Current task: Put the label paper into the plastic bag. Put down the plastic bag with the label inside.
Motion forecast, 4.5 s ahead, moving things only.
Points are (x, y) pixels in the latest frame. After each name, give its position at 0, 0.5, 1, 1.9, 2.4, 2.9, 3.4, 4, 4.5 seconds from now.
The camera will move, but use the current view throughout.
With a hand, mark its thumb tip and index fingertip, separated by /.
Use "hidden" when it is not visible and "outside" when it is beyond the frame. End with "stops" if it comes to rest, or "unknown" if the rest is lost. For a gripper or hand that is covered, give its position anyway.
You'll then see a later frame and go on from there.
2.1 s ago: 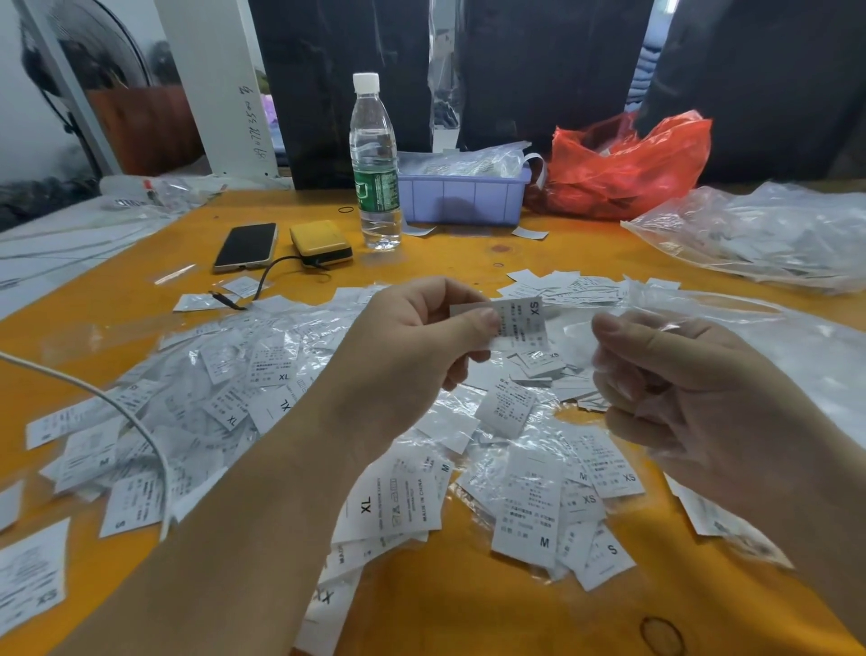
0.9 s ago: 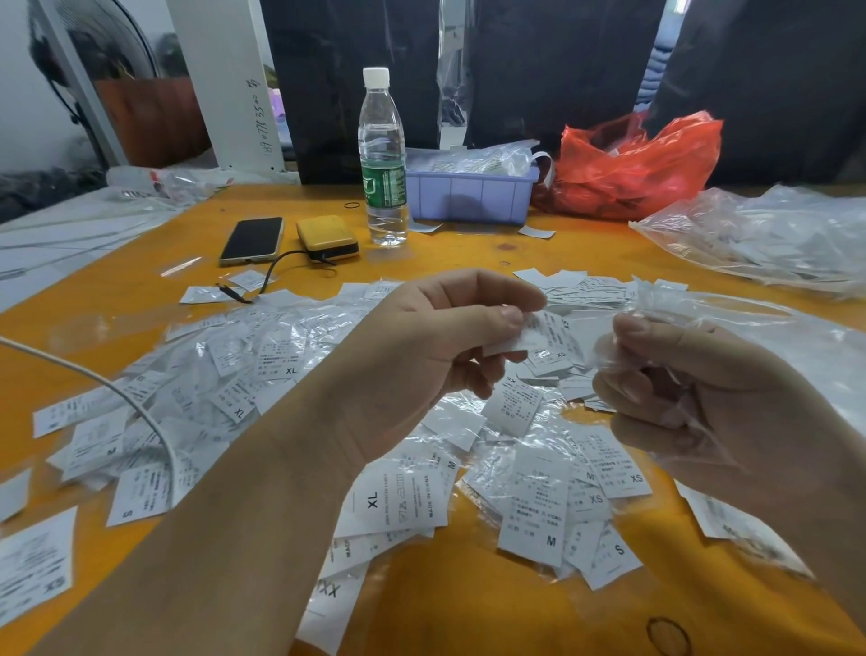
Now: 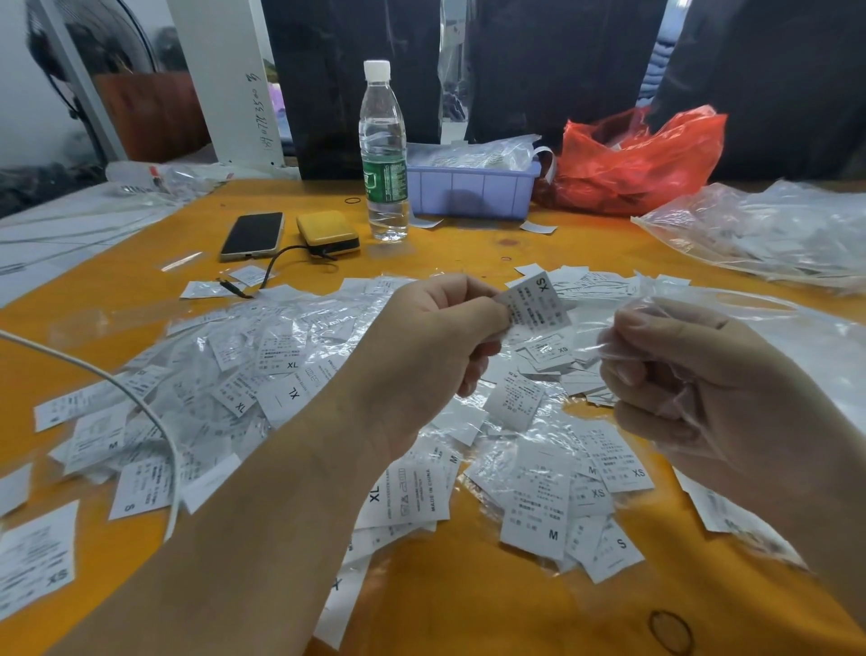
white XS size label: (530, 307) (539, 310) (534, 305) (539, 310) (541, 315) (554, 345) (536, 336) (541, 363) (538, 364)
small clear plastic bag: (602, 331) (602, 336) (596, 330) (595, 323) (593, 332) (597, 342) (592, 335) (594, 360) (594, 360)
left hand: (502, 319)/(520, 327) (510, 317)/(529, 323) (508, 312)/(528, 318) (510, 312)/(531, 324) (513, 313)/(535, 330) (538, 338)/(554, 353) (514, 329)/(543, 351) (514, 350)/(524, 378) (512, 349)/(516, 377)
right hand: (620, 329)/(610, 360) (621, 348)/(596, 360) (617, 328)/(616, 361) (610, 334)/(613, 353) (594, 357)/(592, 364) (597, 339)/(593, 363) (620, 332)/(640, 376) (613, 355)/(658, 391) (610, 351)/(674, 382)

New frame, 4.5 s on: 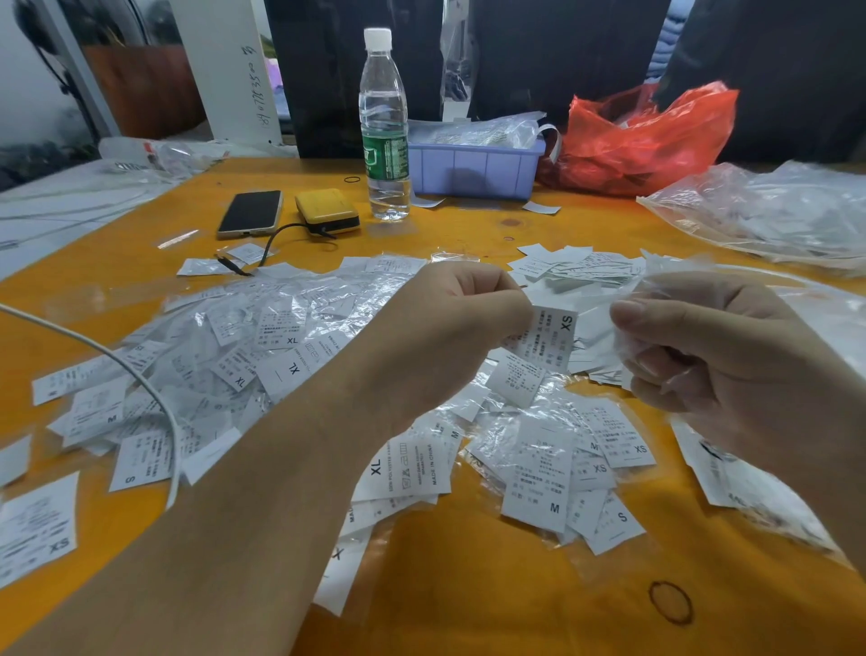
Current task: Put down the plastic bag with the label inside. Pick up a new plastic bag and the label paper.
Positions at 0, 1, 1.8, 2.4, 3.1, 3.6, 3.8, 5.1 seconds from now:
small clear plastic bag: (601, 331) (590, 333) (587, 323) (584, 339) (578, 342) (578, 340) (572, 330) (573, 339)
left hand: (517, 322)/(520, 351) (528, 320)/(540, 346) (506, 321)/(525, 340) (517, 331)/(529, 351) (522, 324)/(534, 343) stops
right hand: (619, 320)/(682, 355) (606, 353)/(608, 375) (612, 307)/(656, 364) (617, 339)/(642, 375) (607, 376)/(600, 377) (603, 362)/(603, 373) (620, 346)/(618, 369) (602, 348)/(632, 380)

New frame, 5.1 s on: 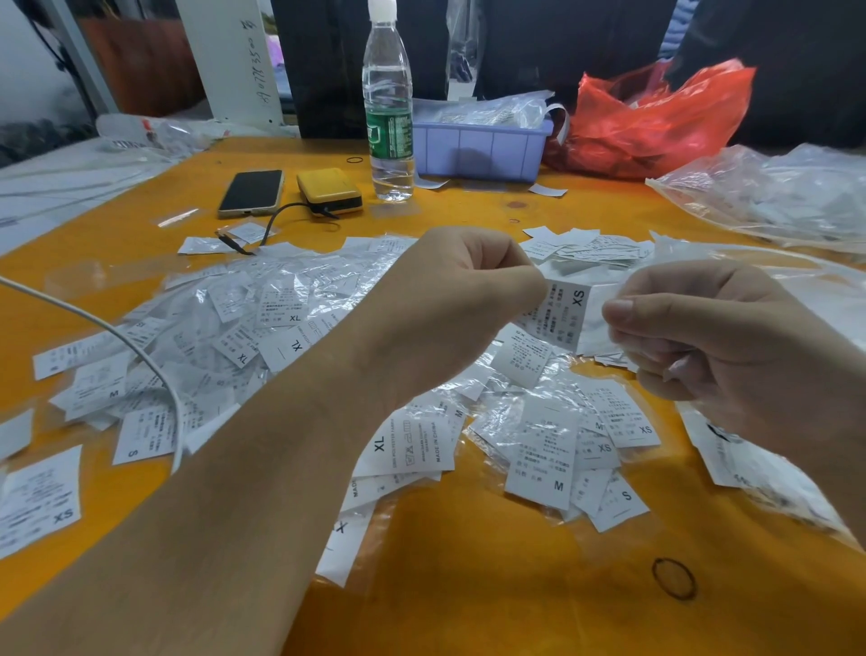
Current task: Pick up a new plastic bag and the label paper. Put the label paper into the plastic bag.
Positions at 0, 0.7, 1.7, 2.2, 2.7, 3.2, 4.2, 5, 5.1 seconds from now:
white XS size label: (556, 312) (552, 322) (556, 310) (574, 309) (622, 294) (607, 297) (400, 334) hidden hidden
small clear plastic bag: (582, 315) (575, 324) (572, 316) (579, 312) (614, 300) (598, 301) (407, 338) hidden hidden
left hand: (529, 289)/(536, 317) (530, 300)/(525, 325) (566, 292)/(561, 307) (560, 287)/(580, 318) (557, 304)/(562, 306) (569, 308)/(557, 318) (401, 296)/(403, 294) (534, 335)/(500, 324) (541, 356)/(507, 324)
right hand: (611, 324)/(642, 357) (620, 335)/(612, 348) (596, 354)/(591, 355) (580, 324)/(587, 344) (578, 324)/(596, 335) (579, 326)/(560, 323) (570, 328)/(568, 344) (560, 331)/(543, 301) (588, 335)/(564, 290)

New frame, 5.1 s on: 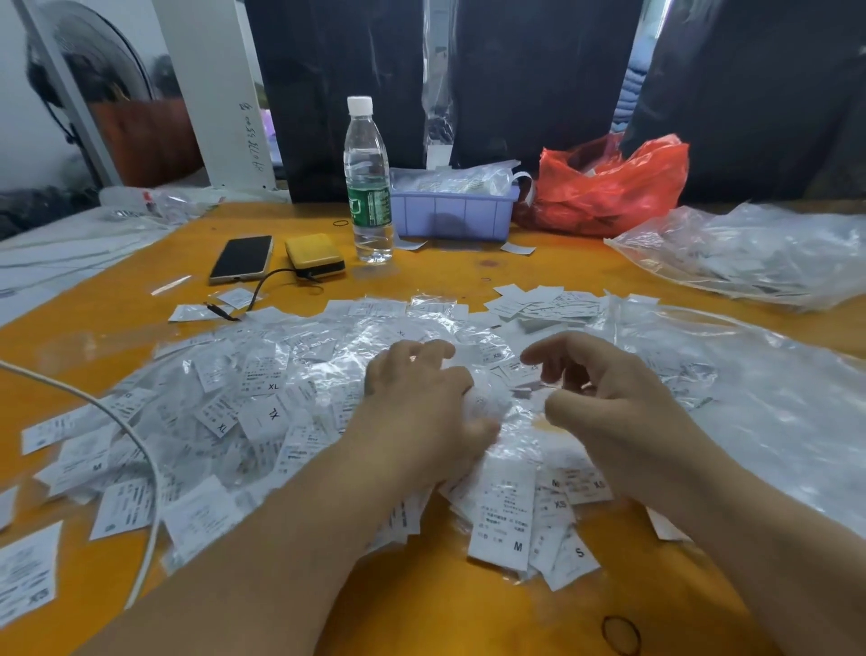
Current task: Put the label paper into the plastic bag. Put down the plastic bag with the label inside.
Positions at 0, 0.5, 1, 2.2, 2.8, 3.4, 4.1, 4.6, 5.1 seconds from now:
white XS size label: hidden (514, 373) (511, 346) (539, 353) (546, 319) (533, 341) (531, 354) (525, 367) (521, 372)
small clear plastic bag: hidden hidden (492, 362) (441, 330) (459, 342) (461, 341) (469, 345) (478, 350) (486, 365)
left hand: (504, 414)/(476, 382) (480, 364)/(481, 358) (493, 355)/(496, 341) (453, 350)/(457, 315) (490, 360)/(489, 348) (488, 353)/(494, 346) (498, 354)/(483, 353) (503, 354)/(486, 336) (503, 371)/(502, 347)
right hand: (537, 399)/(514, 357) (553, 345)/(541, 315) (511, 383)/(497, 323) (538, 376)/(518, 338) (550, 351)/(536, 332) (543, 372)/(524, 351) (515, 383)/(514, 367) (525, 394)/(513, 392) (521, 378)/(508, 387)

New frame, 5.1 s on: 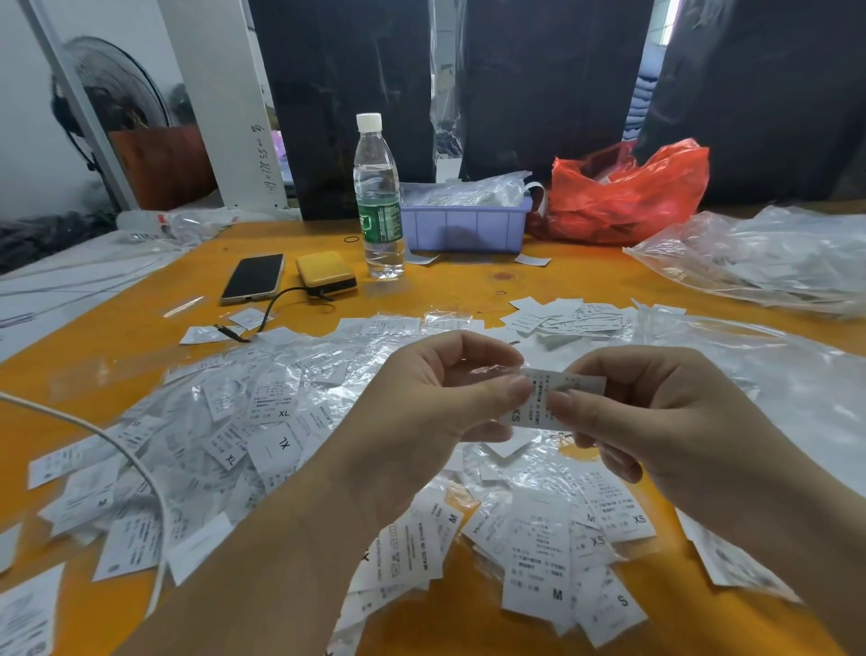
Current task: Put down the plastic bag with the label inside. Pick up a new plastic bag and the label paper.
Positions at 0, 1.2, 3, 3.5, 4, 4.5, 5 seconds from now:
white XS size label: (552, 400) (508, 394) hidden hidden hidden hidden hidden
white XS size label: hidden hidden hidden (555, 428) (550, 428) (534, 371) (538, 387)
small clear plastic bag: hidden hidden hidden hidden (609, 369) (561, 379) (554, 381)
left hand: (532, 399)/(528, 371) (528, 380)/(516, 349) (536, 388)/(532, 407) (548, 408)/(548, 422) (514, 408)/(550, 417) (538, 361)/(578, 386) (546, 381)/(542, 404)
right hand: (553, 407)/(536, 416) (541, 397)/(543, 392) (645, 437)/(613, 400) (623, 441)/(606, 398) (653, 381)/(591, 343) (562, 418)/(555, 356) (574, 406)/(557, 350)

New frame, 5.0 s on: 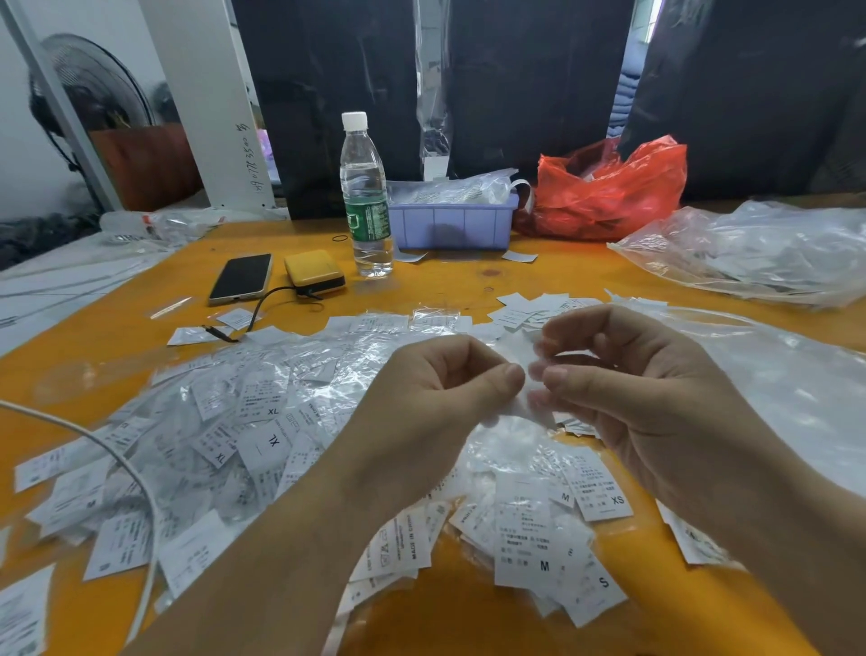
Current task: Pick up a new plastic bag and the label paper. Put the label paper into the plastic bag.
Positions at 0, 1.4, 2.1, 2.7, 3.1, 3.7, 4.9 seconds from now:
white XS size label: (520, 379) (494, 354) (499, 381) (460, 339) (479, 361) (493, 356) (476, 349)
small clear plastic bag: (534, 372) (543, 352) (555, 350) (551, 350) (563, 336) (564, 353) (544, 397)
left hand: (527, 373)/(524, 395) (510, 369)/(499, 319) (496, 372)/(529, 377) (470, 333)/(496, 333) (486, 358)/(496, 349) (501, 351)/(503, 344) (492, 346)/(504, 351)
right hand: (554, 396)/(538, 343) (559, 361)/(556, 378) (548, 359)/(530, 371) (557, 359)/(570, 377) (556, 363)/(548, 365) (572, 342)/(585, 371) (547, 433)/(603, 441)

